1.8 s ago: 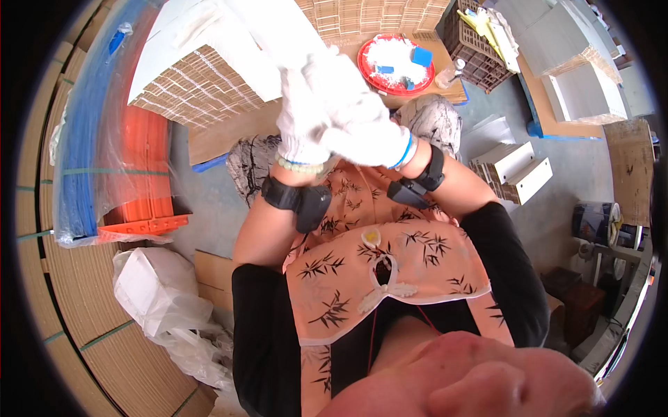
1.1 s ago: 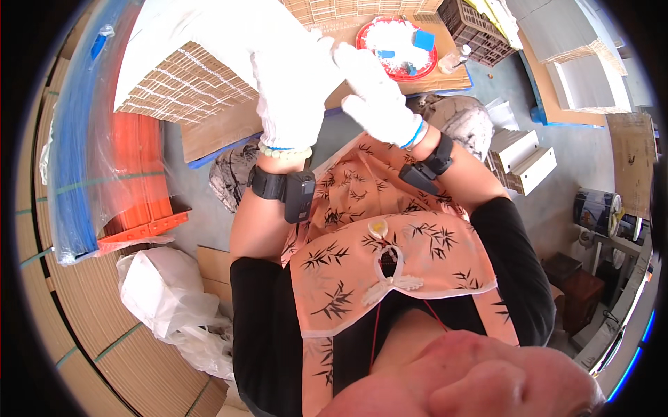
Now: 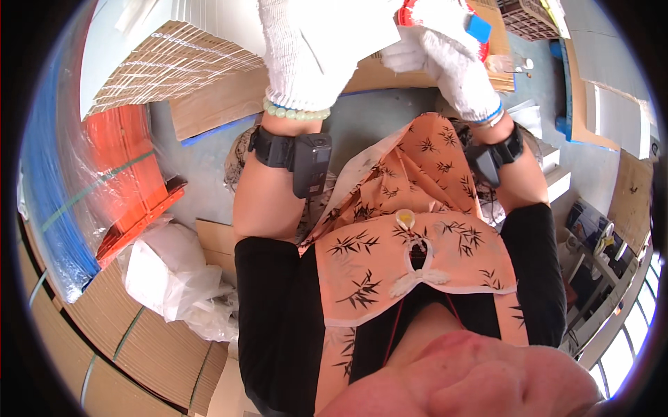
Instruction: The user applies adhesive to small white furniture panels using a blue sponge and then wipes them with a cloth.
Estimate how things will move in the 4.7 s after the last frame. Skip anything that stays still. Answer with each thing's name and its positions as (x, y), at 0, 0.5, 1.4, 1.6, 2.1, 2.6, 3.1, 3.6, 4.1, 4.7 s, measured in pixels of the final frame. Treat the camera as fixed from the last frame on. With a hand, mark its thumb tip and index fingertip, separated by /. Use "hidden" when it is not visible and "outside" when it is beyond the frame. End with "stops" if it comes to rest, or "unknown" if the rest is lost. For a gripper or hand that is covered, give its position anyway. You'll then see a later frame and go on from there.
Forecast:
white panel with two holes: (339, 21) (339, 23) (326, 11) (333, 11) (335, 12) (335, 14) (342, 22) (340, 28) (347, 30) (352, 36)
small blue paste-covered sponge: (461, 58) (461, 58) (461, 58) (455, 50) (464, 27) outside (456, 1) (475, 31) (470, 30) (473, 38)
left hand: outside outside outside outside outside outside outside/(368, 3) (287, 2)/(368, 5) (288, 4)/(372, 11) (287, 11)/(370, 14)
right hand: (425, 39)/(401, 31) (419, 34)/(405, 25) (469, 62)/(475, 60) (457, 62)/(469, 59) (471, 48)/(464, 37) (471, 26)/(457, 13) (477, 23)/(469, 6) (478, 46)/(483, 38) (475, 43)/(476, 39) (476, 51)/(479, 42)

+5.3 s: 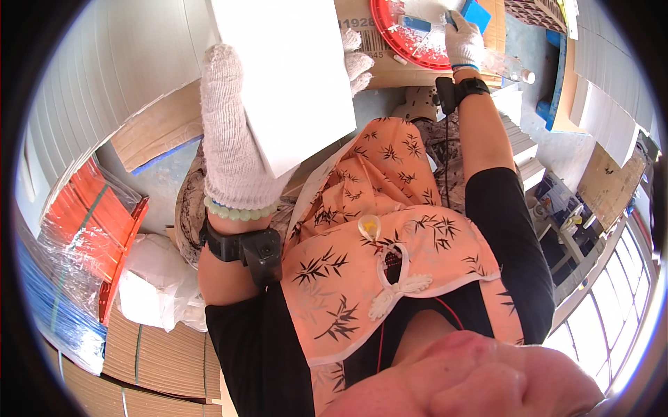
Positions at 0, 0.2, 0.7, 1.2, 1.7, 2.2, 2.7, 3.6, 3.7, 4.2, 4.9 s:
white panel with two holes: (284, 71) (286, 73) (291, 82) (294, 93) (291, 89) (285, 93) (271, 99) (280, 121) (278, 126) (281, 140) (302, 140)
small blue paste-covered sponge: (451, 19) (450, 20) (456, 22) (466, 17) (488, 31) (477, 69) (442, 119) (424, 126) (427, 130) (442, 124) (433, 134)
left hand: (176, 60)/(312, 15) (191, 57)/(314, 26) (188, 71)/(314, 29) (198, 68)/(323, 35) (170, 69)/(326, 19) (120, 86)/outside (103, 104)/outside (98, 113)/outside (95, 121)/outside (95, 138)/outside (119, 107)/outside
right hand: (449, 23)/(453, 12) (449, 25)/(452, 13) (454, 27)/(458, 16) (469, 24)/(468, 17) (526, 41)/(488, 10) (518, 103)/(490, 51) (443, 163)/(457, 137) (417, 167)/(418, 151) (417, 171)/(420, 160) (432, 160)/(443, 147) (430, 169)/(441, 155)

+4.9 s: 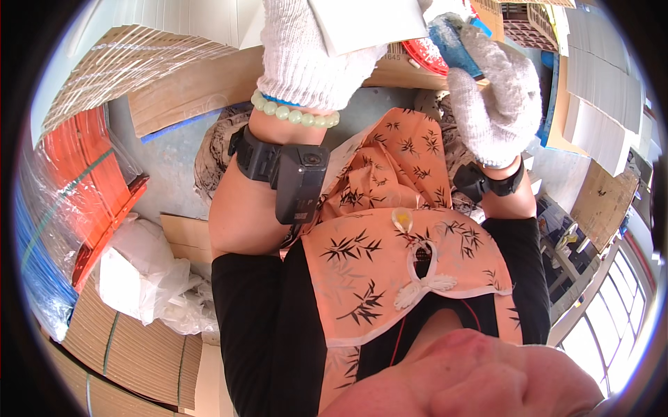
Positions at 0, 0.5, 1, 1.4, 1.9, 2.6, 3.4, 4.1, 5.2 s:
white panel with two holes: (367, 17) (375, 22) (376, 22) (369, 23) (373, 26) (376, 26) (388, 38) outside (448, 68)
small blue paste-covered sponge: (454, 47) (456, 48) (461, 48) (459, 56) (457, 53) (460, 54) (470, 60) (498, 84) (519, 63)
left hand: outside outside outside outside outside outside outside (400, 1)/outside (405, 59)/(417, 50)
right hand: (456, 72)/(464, 36) (459, 73)/(468, 38) (463, 72)/(472, 38) (465, 80)/(470, 45) (462, 76)/(468, 44) (460, 81)/(470, 52) (465, 80)/(474, 53) (504, 107)/(507, 80) (549, 94)/(539, 45)

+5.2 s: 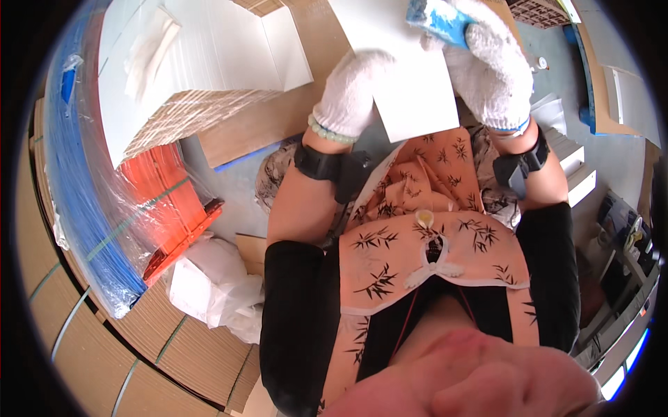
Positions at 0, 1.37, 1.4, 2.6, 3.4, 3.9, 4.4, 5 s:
white panel with two holes: (402, 57) (453, 50) (460, 54) (360, 52) (381, 43) (389, 41) (388, 45) (384, 46)
small blue paste-covered sponge: (438, 21) outside outside (442, 65) (432, 70) (431, 72) (431, 70) (460, 43)
left hand: (379, 64)/(391, 53) (418, 74)/(419, 58) (423, 81)/(425, 63) (286, 19)/(283, 3) (289, 24)/(276, 17) (274, 18)/(270, 11) (286, 25)/(274, 16) (283, 30)/(278, 15)
right hand: (483, 31)/outside (560, 19)/outside (556, 17)/outside (466, 63)/(451, 43) (440, 91)/(434, 58) (436, 96)/(430, 63) (429, 97)/(428, 57) (485, 49)/(474, 28)

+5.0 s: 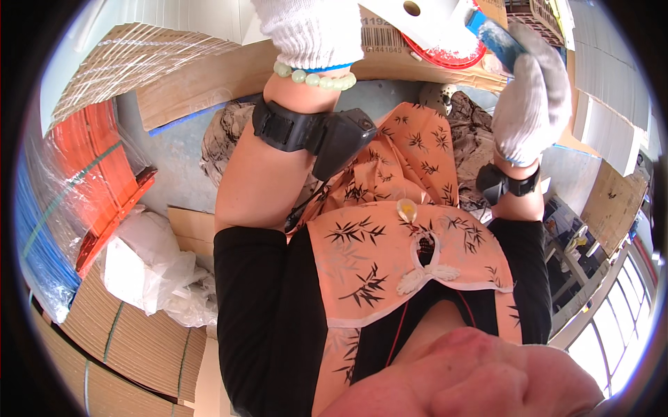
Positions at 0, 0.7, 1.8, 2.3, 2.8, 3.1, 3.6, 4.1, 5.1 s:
white panel with two holes: (412, 13) (423, 28) (551, 180) (549, 161) stops
small blue paste-covered sponge: (499, 41) (451, 107) (473, 150) (453, 147) (482, 150) (559, 128) (437, 77) (434, 85) hidden
white panel with two holes: outside outside outside outside outside outside (260, 6) outside (415, 77)
left hand: outside outside (332, 44)/(334, 37) (317, 68)/(312, 64) (268, 57)/(262, 52) (248, 64)/(248, 61) (247, 40)/(261, 36) (249, 26)/(260, 24) (317, 126)/(321, 101)
right hand: (525, 58)/(520, 34) (450, 74)/(430, 61) (483, 144)/(478, 141) (459, 144)/(460, 143) (489, 143)/(484, 141) (565, 130)/(554, 109) (453, 71)/(434, 69) (448, 75)/(430, 70) outside

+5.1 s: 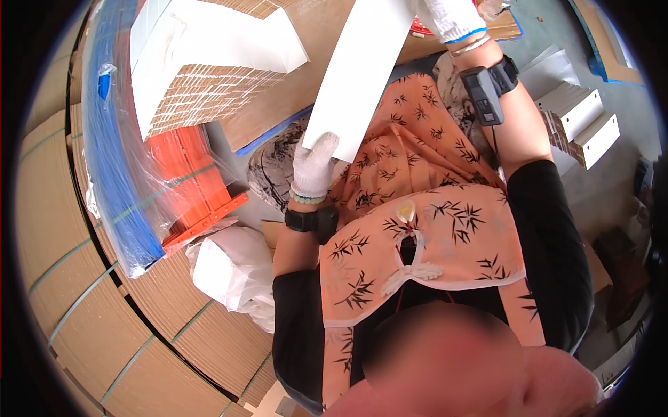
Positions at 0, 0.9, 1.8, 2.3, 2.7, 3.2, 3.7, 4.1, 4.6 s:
small blue paste-covered sponge: hidden outside outside (380, 31) outside outside hidden hidden hidden
white panel with two holes: (358, 73) (421, 110) (313, 25) (271, 33) (266, 19) (326, 2) (357, 30) (364, 24) (357, 30)
left hand: (332, 138)/(335, 117) (407, 116)/(436, 126) outside (167, 33)/outside (207, 23)/outside (326, 17)/(374, 1) (387, 52)/(387, 16) (381, 67)/(382, 36) (377, 70)/(387, 35)
right hand: outside (497, 8)/outside outside (394, 31)/(341, 31) outside outside unknown

